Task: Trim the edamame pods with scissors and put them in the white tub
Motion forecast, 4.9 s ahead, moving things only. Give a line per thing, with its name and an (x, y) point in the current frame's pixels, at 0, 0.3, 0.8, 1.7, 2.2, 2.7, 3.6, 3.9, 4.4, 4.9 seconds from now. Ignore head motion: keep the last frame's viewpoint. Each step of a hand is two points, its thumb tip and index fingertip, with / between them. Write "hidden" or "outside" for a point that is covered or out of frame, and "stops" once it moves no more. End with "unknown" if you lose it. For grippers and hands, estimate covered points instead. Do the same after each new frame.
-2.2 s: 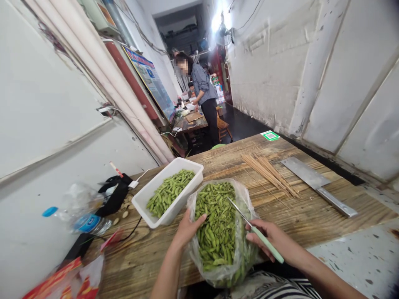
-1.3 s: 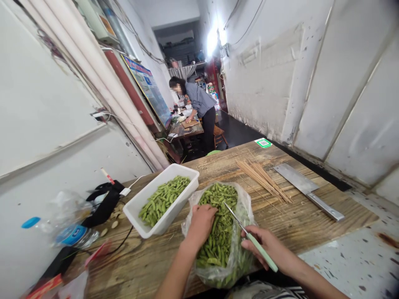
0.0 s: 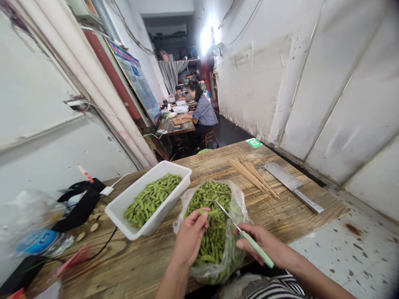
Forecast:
scissors with mint-green handles: (242, 232) (239, 235) (241, 233) (238, 243) (242, 238) (241, 238) (240, 243) (243, 239) stops
green edamame pod: (211, 213) (207, 212) (207, 220) (212, 237) hidden hidden hidden hidden hidden hidden
green edamame pod: hidden hidden hidden hidden hidden hidden (208, 230) (201, 217) (207, 220) (151, 204)
left hand: (209, 213)/(209, 210) (210, 215)/(212, 210) (207, 212)/(212, 215) (216, 224)/(219, 232) (175, 206)/(168, 199) (213, 220)/(210, 220) (218, 225)/(214, 230) (208, 215)/(203, 218) (211, 217)/(205, 223) (164, 203)/(158, 198)
right hand: (235, 242)/(236, 241) (234, 251)/(234, 245) (235, 250)/(237, 246) (232, 259)/(241, 261) (237, 251)/(238, 248) (235, 252)/(237, 247) (234, 257)/(237, 255) (238, 255)/(238, 252) (235, 254)/(231, 249) (235, 253)/(235, 249)

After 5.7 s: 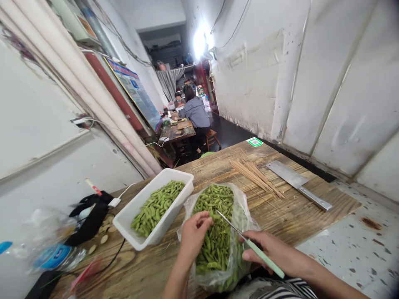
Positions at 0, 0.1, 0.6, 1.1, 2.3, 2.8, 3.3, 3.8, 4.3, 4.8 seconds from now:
green edamame pod: hidden hidden hidden hidden (205, 220) (210, 225) (213, 226) (210, 220) (204, 222) hidden
left hand: (211, 217)/(211, 215) (212, 219)/(211, 216) (215, 224)/(213, 221) (212, 221)/(212, 218) (212, 221)/(212, 218) (216, 218)/(217, 220) (219, 223)/(218, 225) (214, 217)/(210, 219) (200, 216)/(198, 222) (201, 233)/(203, 227)
right hand: (241, 255)/(240, 249) (239, 257)/(239, 251) (234, 259)/(244, 258) (239, 259)/(239, 251) (241, 250)/(242, 246) (241, 257)/(246, 255) (239, 259)/(247, 259) (241, 257)/(239, 253) (236, 256)/(241, 256) (241, 253)/(241, 252)

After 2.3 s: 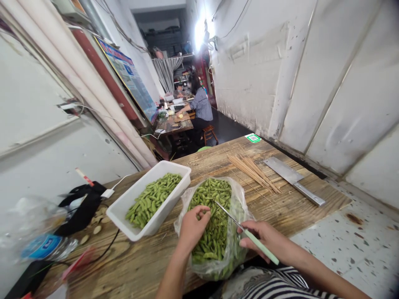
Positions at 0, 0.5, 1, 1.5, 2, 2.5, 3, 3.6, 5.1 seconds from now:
scissors with mint-green handles: (244, 230) (245, 233) (244, 234) (243, 235) (241, 236) (244, 232) (243, 237) stops
green edamame pod: (203, 213) (208, 217) (211, 218) (208, 212) (202, 214) hidden hidden hidden hidden
green edamame pod: hidden hidden hidden hidden hidden hidden (205, 224) (210, 217) (211, 218)
left hand: (210, 213)/(210, 210) (215, 211)/(215, 212) (218, 215)/(216, 218) (213, 209)/(208, 212) (198, 209)/(196, 214) (198, 225)/(201, 220) (204, 230)/(203, 230) (213, 221)/(211, 223) (217, 220)/(213, 233)
right hand: (239, 242)/(239, 238) (239, 248)/(243, 246) (237, 250)/(244, 250) (239, 248)/(237, 244) (234, 247)/(238, 247) (238, 245)/(238, 243) (238, 251)/(238, 248) (237, 250)/(236, 247) (235, 253)/(239, 251)

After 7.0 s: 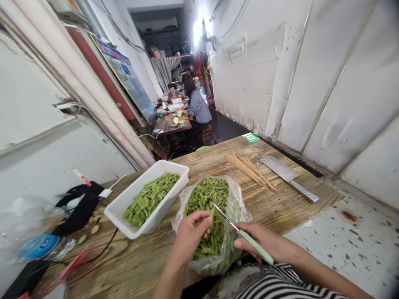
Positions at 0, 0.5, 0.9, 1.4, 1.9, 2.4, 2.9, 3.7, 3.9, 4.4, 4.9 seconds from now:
left hand: (215, 217)/(213, 214) (215, 220)/(211, 220) (213, 215)/(208, 216) (215, 216)/(211, 217) (216, 216)/(211, 217) (217, 219)/(213, 219) (217, 218)/(212, 219) (204, 202)/(206, 205) (207, 201)/(208, 203) (218, 212)/(214, 214) (210, 210)/(207, 210)
right hand: (235, 245)/(236, 244) (232, 247)/(236, 244) (233, 249)/(234, 246) (236, 244)/(233, 245) (238, 248)/(238, 245) (237, 245)/(237, 244) (239, 249)/(238, 245) (238, 235)/(236, 233) (239, 235)/(237, 234) (234, 242)/(236, 240) (233, 240)/(232, 237)

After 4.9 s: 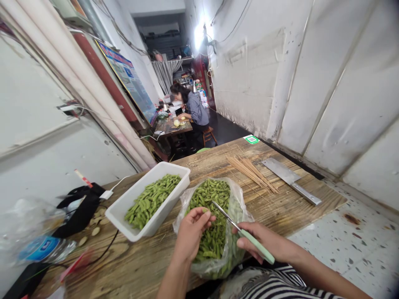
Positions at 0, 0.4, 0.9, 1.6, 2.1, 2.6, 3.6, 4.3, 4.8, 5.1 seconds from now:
green edamame pod: hidden hidden hidden hidden (211, 211) (212, 215) (212, 216) (210, 211) (216, 224) hidden
left hand: (212, 213)/(209, 213) (210, 210)/(203, 211) (202, 209)/(197, 214) (204, 199)/(204, 202) (216, 211)/(215, 211) (219, 214)/(218, 213) (218, 215)/(214, 212) (214, 214)/(215, 214) (222, 224)/(222, 238) (172, 203)/(167, 202)
right hand: (235, 243)/(234, 240) (236, 250)/(232, 243) (233, 247)/(236, 246) (240, 243)/(238, 239) (236, 247)/(237, 242) (237, 252)/(234, 237) (234, 251)/(242, 249) (235, 249)/(234, 239) (235, 255)/(239, 249) (237, 251)/(242, 246)

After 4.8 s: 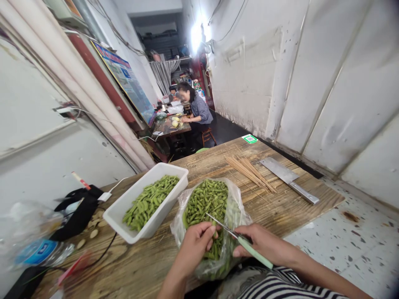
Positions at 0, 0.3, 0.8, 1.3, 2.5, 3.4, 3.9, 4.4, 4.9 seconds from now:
scissors with mint-green handles: (238, 238) (239, 235) (242, 229) (240, 231) (238, 232) (240, 224) (242, 225) (245, 230) (239, 229)
green edamame pod: hidden hidden hidden (204, 210) (207, 212) (168, 202) hidden hidden hidden
left hand: (219, 225)/(219, 239) (169, 204)/(165, 203) (210, 204)/(214, 204) (207, 210)/(207, 207) (206, 210)/(201, 210) (173, 203)/(168, 200) (220, 211)/(218, 212) (213, 209)/(212, 206) (215, 217)/(215, 210)
right hand: (233, 255)/(237, 250) (235, 252)/(239, 246) (236, 243)/(239, 239) (234, 245)/(234, 240) (234, 245)/(231, 239) (234, 234)/(235, 234) (236, 234)/(236, 233) (238, 243)/(240, 240) (234, 243)/(234, 239)

